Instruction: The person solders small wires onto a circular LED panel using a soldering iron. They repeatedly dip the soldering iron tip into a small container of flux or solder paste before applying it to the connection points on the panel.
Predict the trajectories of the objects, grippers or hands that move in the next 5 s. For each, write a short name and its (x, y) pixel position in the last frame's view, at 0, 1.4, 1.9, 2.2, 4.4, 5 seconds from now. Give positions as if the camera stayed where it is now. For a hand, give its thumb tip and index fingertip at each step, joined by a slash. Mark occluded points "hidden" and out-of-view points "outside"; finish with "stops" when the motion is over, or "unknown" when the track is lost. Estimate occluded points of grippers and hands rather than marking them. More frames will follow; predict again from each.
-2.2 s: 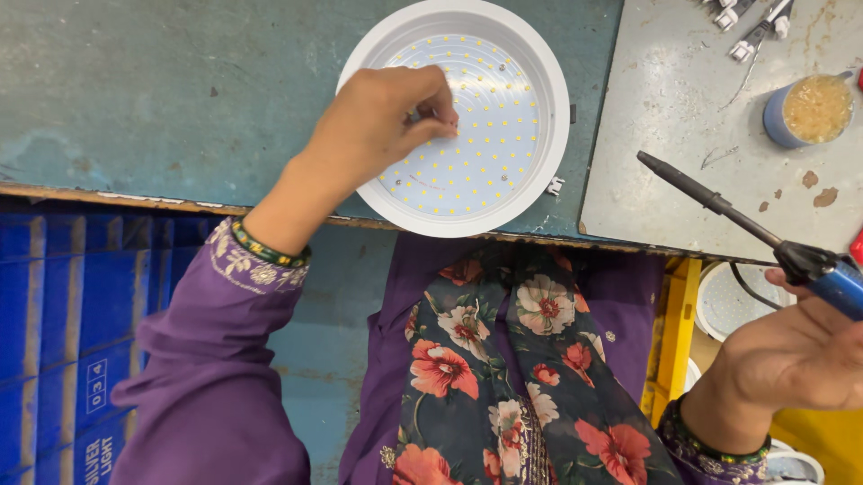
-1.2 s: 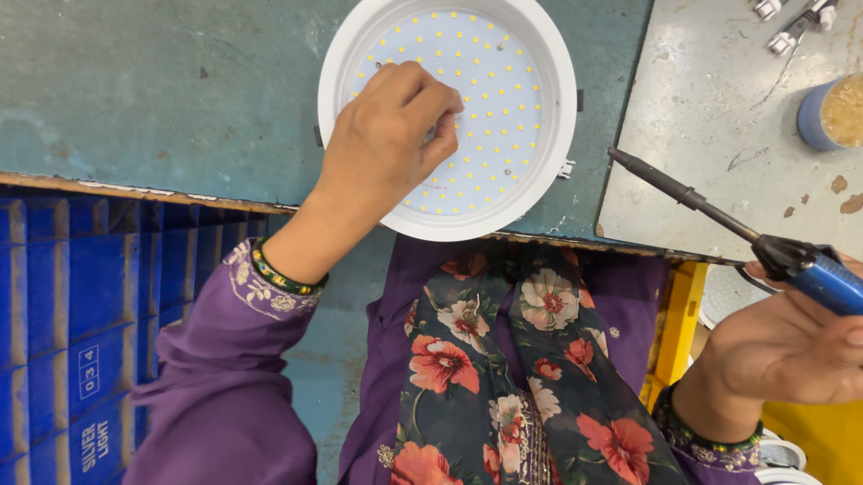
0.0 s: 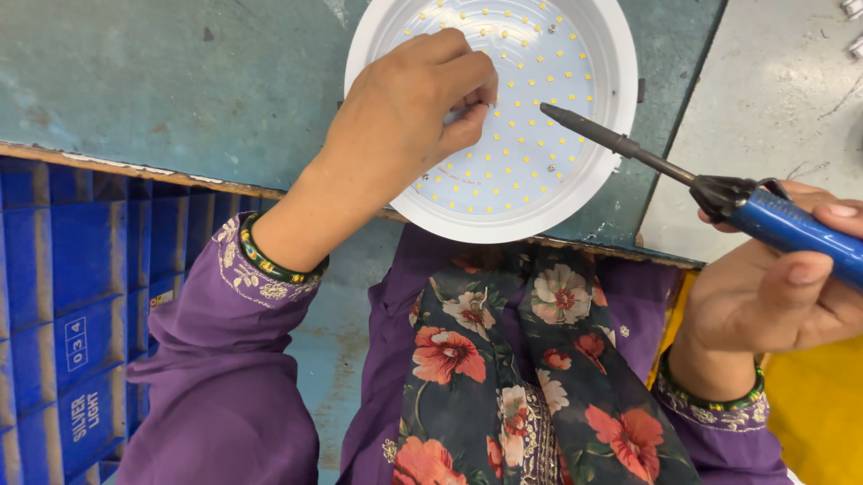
blue-handled soldering iron: (721, 195) (668, 198) (666, 198) (662, 201) outside outside
round white LED panel: hidden hidden hidden hidden outside (573, 92)
left hand: (479, 113)/(478, 99) (478, 115)/(474, 107) (478, 116)/(473, 106) (481, 116)/(476, 106) outside (468, 208)/(482, 167)
right hand: (774, 266)/(800, 214) (688, 236)/(748, 199) (683, 238)/(735, 204) (683, 247)/(741, 208) outside outside

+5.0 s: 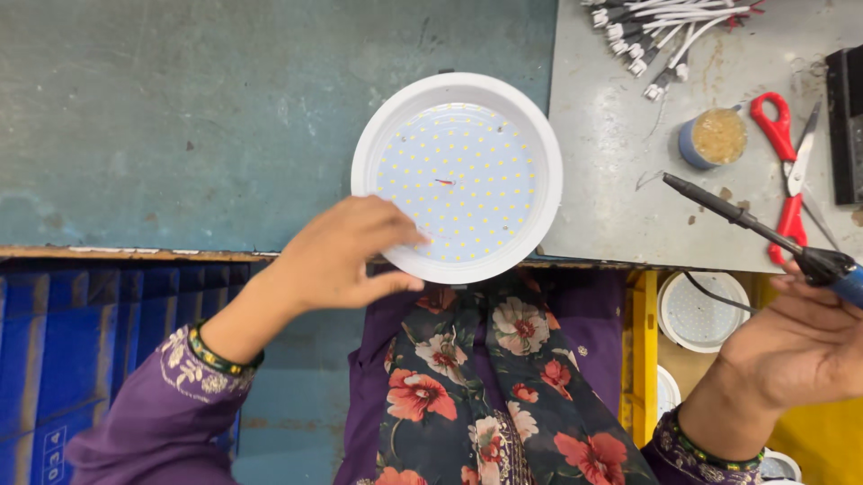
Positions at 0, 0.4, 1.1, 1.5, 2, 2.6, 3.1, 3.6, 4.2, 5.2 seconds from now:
blue-handled soldering iron: (809, 259) (796, 260) (737, 253) (640, 264) (611, 267) (605, 265) (622, 260) (655, 256) (720, 251) (729, 256)
round white LED panel: (456, 178) (452, 193) (452, 193) (452, 193) (452, 193) (452, 193) (452, 193) (452, 193) (446, 180) (437, 186)
left hand: (411, 267)/(418, 235) (445, 189)/(448, 174) (462, 198)/(461, 185) (455, 214)/(453, 205) (454, 220)/(455, 209) (454, 220)/(454, 210) (456, 224)/(453, 212) (485, 276)/(480, 227) (342, 161)/(366, 174) (435, 196)/(437, 183)
right hand: outside/(802, 301) (862, 334)/(794, 299) (824, 317)/(793, 268) (690, 304)/(717, 272) (627, 298)/(664, 269) (617, 297)/(656, 264) (658, 302)/(692, 269) (705, 303)/(723, 268) (804, 311)/(764, 269) (814, 330)/(770, 274)

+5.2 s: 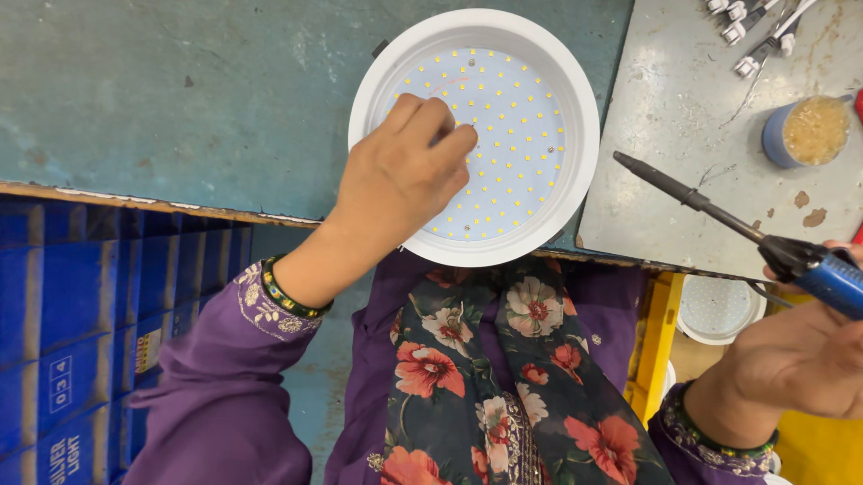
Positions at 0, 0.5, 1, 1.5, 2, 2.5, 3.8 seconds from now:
blue-handled soldering iron: (779, 251) (779, 250) (728, 248) (628, 213) (626, 211) (626, 212) (654, 223)
left hand: (461, 156)/(466, 141) (479, 141)/(476, 127) (454, 159)/(454, 153) (457, 164)/(456, 154) stops
right hand: outside/(822, 275) outside/(829, 265) (807, 322)/(787, 260) (664, 253)/(696, 219) (656, 250)/(692, 215) (654, 248)/(690, 214) (702, 271)/(726, 233)

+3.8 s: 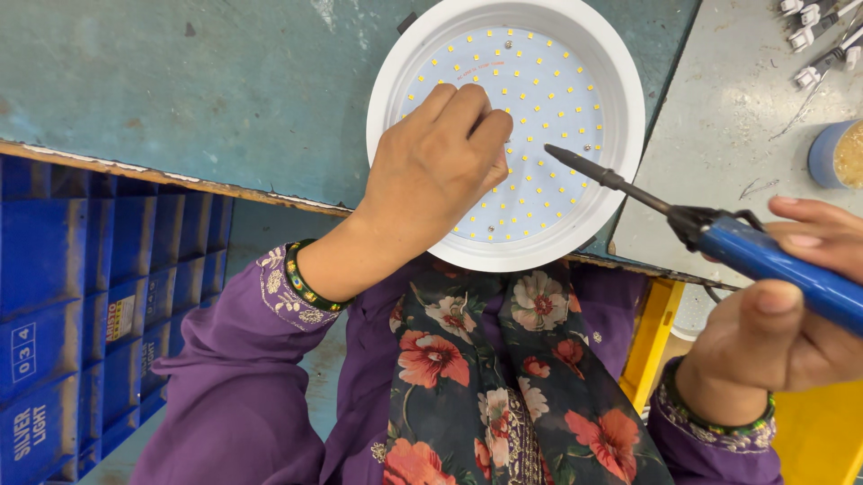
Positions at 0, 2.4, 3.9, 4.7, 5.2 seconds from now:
blue-handled soldering iron: (715, 233) outside hidden hidden (749, 276)
left hand: (491, 149)/(491, 137) (477, 163)/(471, 130) (510, 156)/(526, 145) (493, 155)/(503, 150) (504, 160)/(499, 150)
right hand: (775, 296)/(792, 250) outside unknown

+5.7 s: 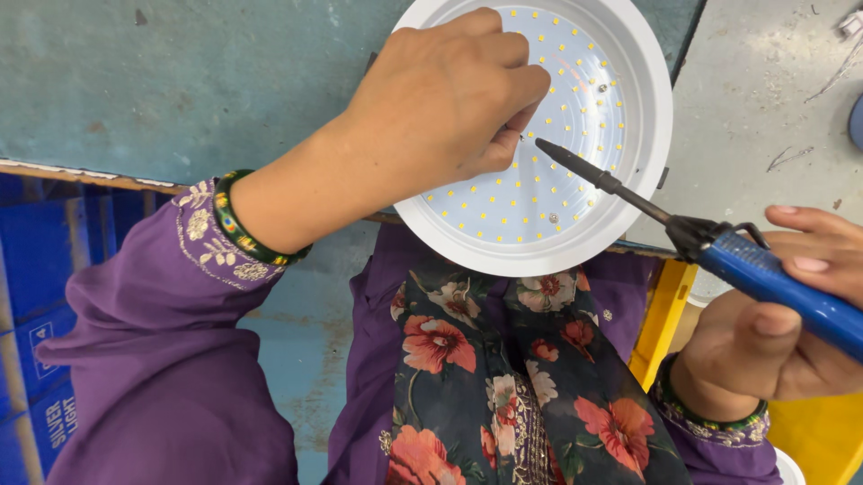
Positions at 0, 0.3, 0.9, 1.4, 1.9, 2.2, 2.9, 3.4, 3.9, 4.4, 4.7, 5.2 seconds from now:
blue-handled soldering iron: (715, 247) (709, 244) (709, 248) (708, 247) (705, 251) (695, 256) (698, 258) (704, 262) (735, 268) (834, 252) (850, 261) (846, 261)
round white LED panel: (527, 127) (527, 127) (527, 127) (527, 127) (527, 127) (527, 127) (527, 127) (527, 127) (527, 127) (528, 126) (547, 111) (562, 149)
left hand: (511, 120)/(508, 111) (505, 135)/(512, 118) (510, 134)/(515, 126) (514, 135)/(515, 126) (514, 143)/(516, 133) (515, 148)/(517, 139) (516, 149)/(520, 139) (516, 149)/(520, 139) (511, 154)/(515, 142) (541, 309)/(575, 217) (398, 196)/(443, 201) (520, 192)/(540, 139)
right hand: (776, 319)/(800, 270) (765, 310)/(793, 264) (759, 308)/(784, 262) (759, 308)/(788, 264) (753, 309)/(779, 264) (731, 318)/(771, 271) (731, 314)/(770, 271) (739, 330)/(783, 280) (800, 339)/(819, 293) outside outside outside

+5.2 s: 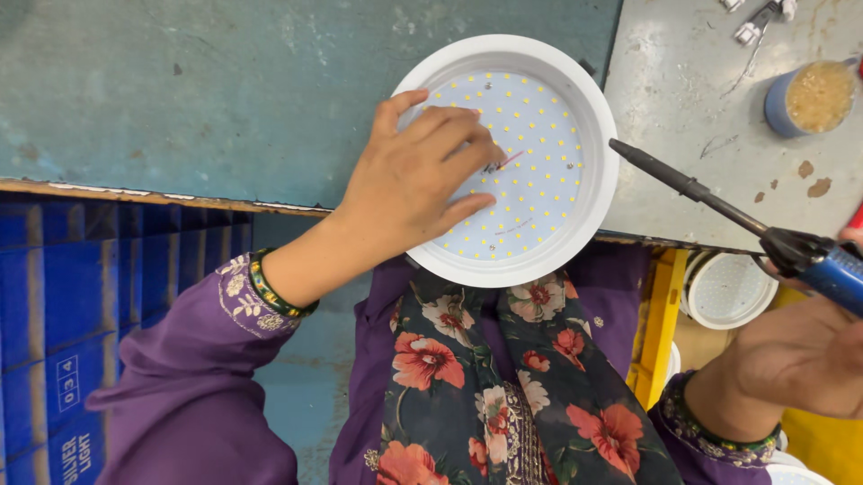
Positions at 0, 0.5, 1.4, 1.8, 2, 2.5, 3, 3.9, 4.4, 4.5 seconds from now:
blue-handled soldering iron: (789, 248) (796, 247) (771, 252) (713, 246) (710, 245) (677, 241) (656, 241) (638, 264) (678, 263) (695, 261)
left hand: (487, 204)/(496, 157) (487, 180)/(483, 167) (486, 181)/(485, 173) (502, 188)/(494, 176) (500, 182)/(494, 173) (486, 182)/(486, 172) (487, 183)/(484, 172) (484, 182)/(479, 179) (485, 177)/(476, 178) (491, 180)/(481, 176)
right hand: outside/(851, 257) outside/(842, 260) (844, 327)/(813, 281) (785, 300)/(796, 255) (781, 303)/(792, 259) (728, 284)/(754, 247) (683, 276)/(713, 249) (638, 296)/(681, 267) (713, 317)/(746, 278) (753, 326)/(779, 287)

